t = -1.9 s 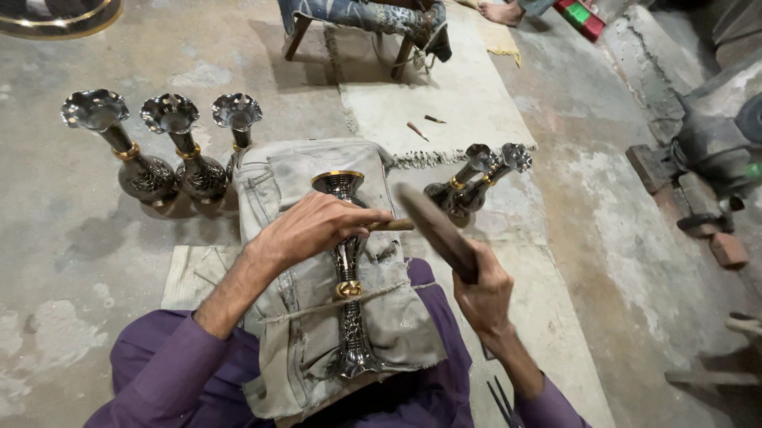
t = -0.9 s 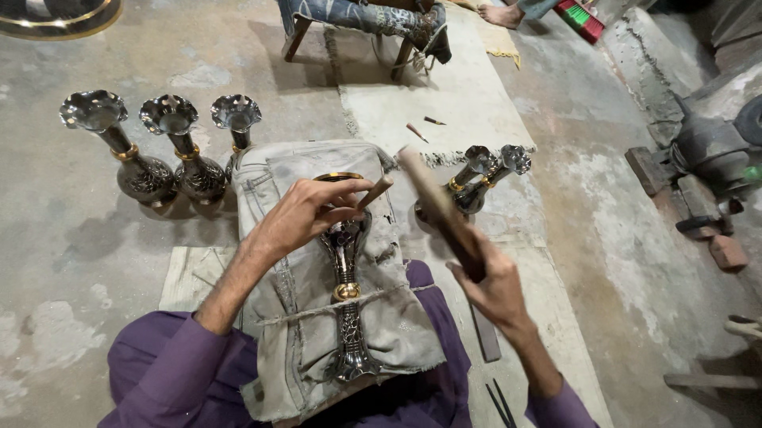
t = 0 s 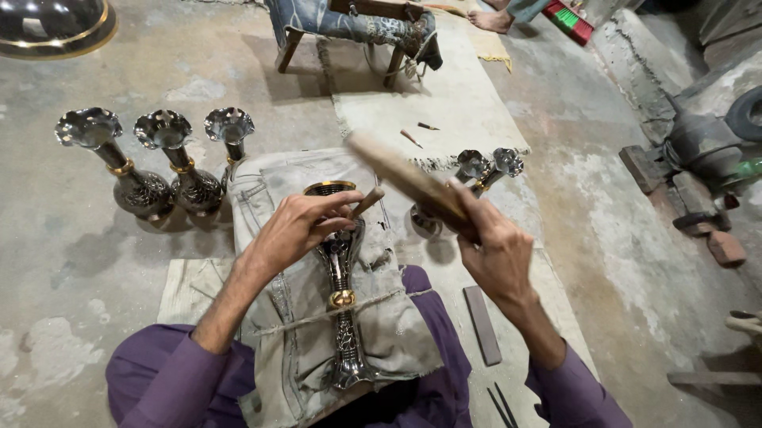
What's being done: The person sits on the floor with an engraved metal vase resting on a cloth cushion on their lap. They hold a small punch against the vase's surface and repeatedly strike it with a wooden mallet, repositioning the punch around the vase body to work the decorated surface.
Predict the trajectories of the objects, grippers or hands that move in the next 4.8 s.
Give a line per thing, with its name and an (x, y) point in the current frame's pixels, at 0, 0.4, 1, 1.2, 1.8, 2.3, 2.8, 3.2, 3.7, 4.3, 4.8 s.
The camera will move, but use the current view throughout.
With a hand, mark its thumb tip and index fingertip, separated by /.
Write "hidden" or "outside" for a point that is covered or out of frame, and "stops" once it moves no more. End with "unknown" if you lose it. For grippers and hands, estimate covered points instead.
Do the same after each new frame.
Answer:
flat wooden mallet stick: (424, 190) (439, 199) (425, 228) (450, 190) (415, 169) (359, 170) (340, 166) (394, 192) (412, 195) (418, 232) (354, 338)
small engraving punch: (366, 203) (363, 204) (354, 202) (355, 203) (335, 204) (317, 211) (320, 217) (324, 223) (345, 213) (358, 234) (297, 294)
left hand: (351, 227)/(362, 191) (348, 228)/(360, 192) (346, 223)/(352, 185) (343, 226)/(352, 189) (336, 224)/(332, 192) (332, 227)/(315, 203) (335, 229)/(314, 202) (334, 230)/(317, 210) (341, 232)/(339, 200) (346, 249)/(357, 225) (324, 317)/(304, 287)
right hand: (462, 226)/(459, 183) (464, 237)/(458, 188) (464, 257)/(446, 215) (478, 233)/(479, 187) (460, 203)/(443, 157) (416, 189)/(381, 144) (395, 182)/(361, 139) (414, 199)/(385, 164) (428, 206)/(427, 173) (460, 255)/(454, 226) (375, 377)/(382, 337)

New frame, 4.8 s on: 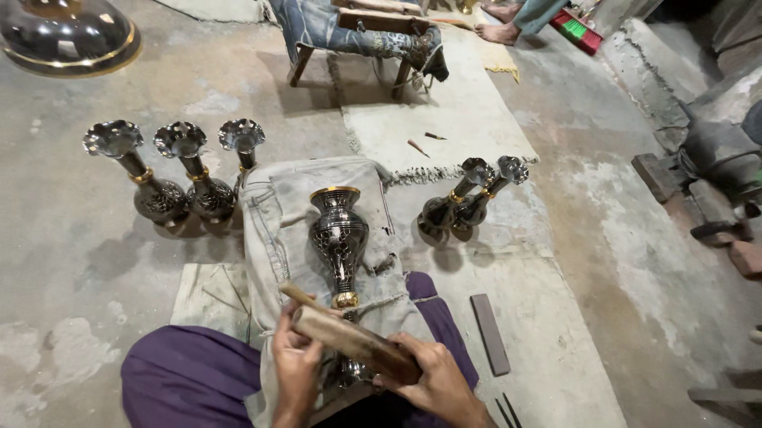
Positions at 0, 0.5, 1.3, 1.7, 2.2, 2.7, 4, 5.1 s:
flat wooden mallet stick: (360, 344) (353, 351) (450, 269) (435, 251) (435, 246) (449, 257) (425, 262) (463, 206)
small engraving punch: (305, 298) (325, 292) (357, 212) (373, 219) (376, 223) (380, 230) (382, 215) (377, 216)
left hand: (331, 322)/(311, 293) (349, 308)/(328, 288) (350, 237)/(358, 198) (358, 239)/(374, 207) (362, 238)/(377, 209) (363, 245)/(384, 215) (367, 233)/(390, 204) (364, 234)/(379, 203)
right hand: (380, 383)/(387, 342) (380, 373)/(378, 342) (394, 320)/(405, 309) (411, 318)/(429, 293) (440, 306)/(458, 272) (437, 312)/(451, 288) (435, 314)/(445, 272) (451, 280)/(463, 236)

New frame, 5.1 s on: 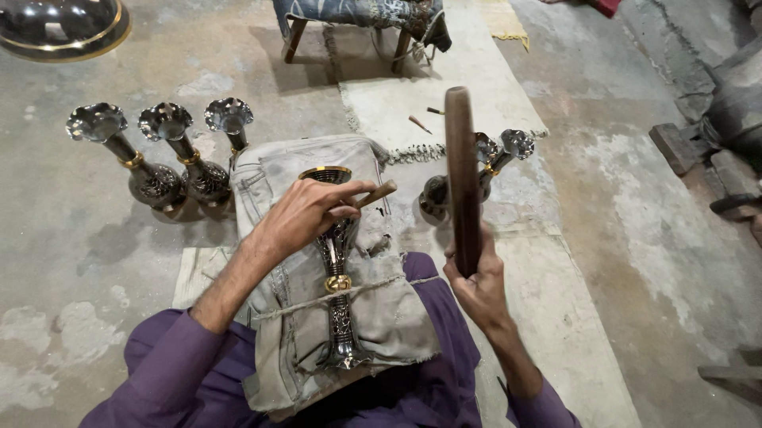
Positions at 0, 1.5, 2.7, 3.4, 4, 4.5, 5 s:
flat wooden mallet stick: (463, 184) (423, 126) (372, 190) (471, 180) (430, 215) (415, 234) (430, 202)
small engraving punch: (373, 196) (350, 197) (335, 207) (370, 214) (373, 212) (372, 200) (375, 204)
left hand: (360, 215)/(374, 183) (349, 216)/(346, 185) (339, 221)/(331, 197) (358, 229)/(371, 202) (358, 231)/(374, 212) (357, 223)/(376, 188) (358, 225)/(377, 194)
right hand: (452, 261)/(463, 216) (470, 202)/(475, 146) (437, 209)/(406, 173) (454, 246)/(464, 206) (450, 266)/(462, 231) (441, 271)/(439, 229) (470, 245)/(474, 202)

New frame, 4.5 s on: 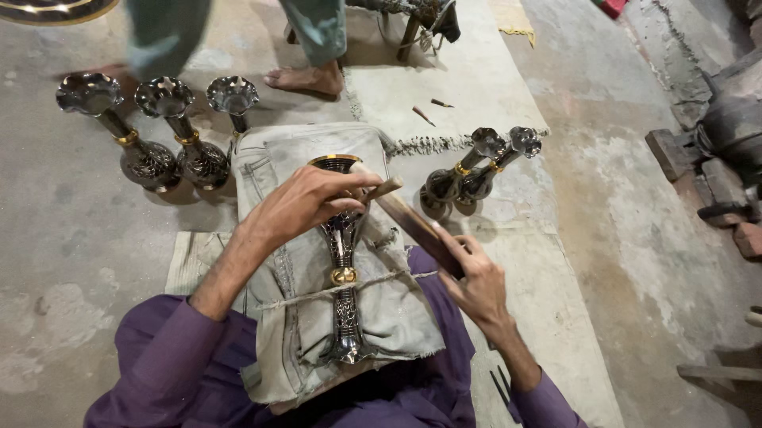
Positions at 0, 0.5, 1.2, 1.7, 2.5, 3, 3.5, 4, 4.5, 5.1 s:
flat wooden mallet stick: (417, 227) (435, 196) (422, 195) (415, 195) (387, 173) (340, 187) (312, 210) (341, 183) (389, 164) (428, 209)
small engraving punch: (379, 191) (380, 195) (374, 197) (360, 198) (338, 201) (323, 214) (328, 211) (332, 209) (355, 198) (365, 213)
left hand: (362, 214)/(383, 180) (362, 216)/(383, 186) (358, 212)/(371, 186) (353, 214)/(360, 184) (333, 216)/(330, 190) (329, 212)/(312, 191) (323, 222)/(316, 210) (336, 214)/(329, 197) (347, 219)/(352, 190) (352, 229)/(371, 209)
right hand: (440, 265)/(441, 224) (472, 241)/(481, 198) (460, 229)/(469, 190) (459, 221)/(458, 179) (442, 192)/(434, 152) (402, 188)/(374, 152) (374, 195)/(336, 167) (408, 188)/(381, 151) (434, 202)/(429, 174) (447, 246)/(454, 216)

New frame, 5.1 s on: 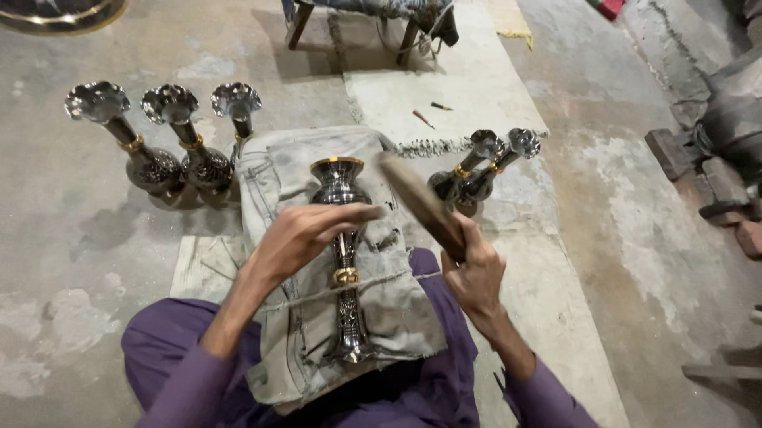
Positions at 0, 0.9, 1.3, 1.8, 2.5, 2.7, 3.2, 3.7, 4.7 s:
flat wooden mallet stick: (429, 210) (450, 223) (469, 257) (438, 205) (431, 177) (416, 184) (403, 177) (352, 191) (378, 186)
small engraving punch: (367, 215) (66, 329) (282, 198) (344, 193) (349, 203) (345, 202) (328, 204) (323, 221) (325, 217)
left hand: (354, 231)/(372, 211) (91, 332)/(65, 297) (289, 236)/(282, 201) (336, 213)/(340, 181) (341, 220)/(346, 192) (340, 219)/(343, 193) (334, 217)/(327, 193) (334, 221)/(312, 208) (337, 224)/(321, 206)
right hand: (449, 247)/(455, 217) (441, 270)/(446, 244) (402, 295)/(414, 285) (456, 249)/(464, 206) (467, 205)/(464, 165) (461, 200)/(451, 161) (428, 189)/(407, 146) (402, 184)/(353, 156) (410, 179)/(364, 158)

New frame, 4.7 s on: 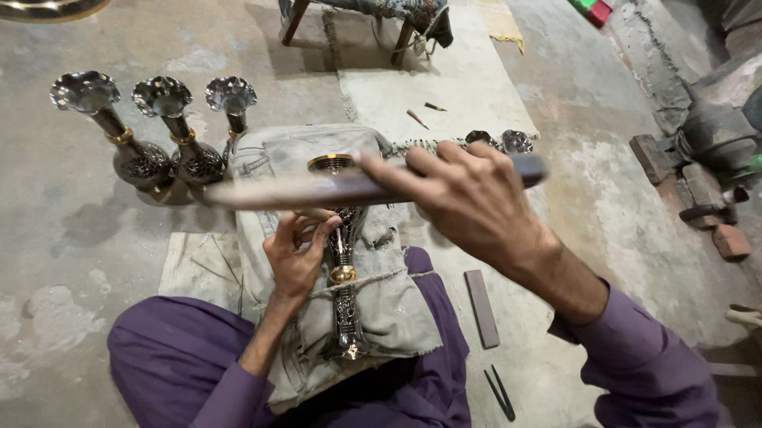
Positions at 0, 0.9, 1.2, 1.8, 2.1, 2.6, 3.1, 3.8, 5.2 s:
flat wooden mallet stick: (375, 184) (396, 162) (418, 172) (444, 220) (432, 217) (433, 199) (383, 180) (293, 144) (437, 237)
small engraving punch: (319, 215) (342, 199) (356, 201) (375, 220) (354, 211) (319, 202) (313, 207) (304, 203) (378, 227)
left hand: (331, 222)/(316, 204) (334, 222)/(338, 190) (346, 223)/(354, 194) (354, 233)/(376, 211) (342, 223)/(359, 200) (322, 220)/(314, 188) (321, 222)/(310, 197) (320, 219)/(300, 195) (357, 234)/(380, 216)
right hand: (407, 178)/(362, 156) (426, 201)/(431, 151) (437, 213)/(438, 173) (455, 245)/(466, 223) (455, 252)/(460, 219) (447, 211)/(431, 178) (413, 181)/(377, 149) (370, 162)/(335, 125) (423, 268)/(432, 258)

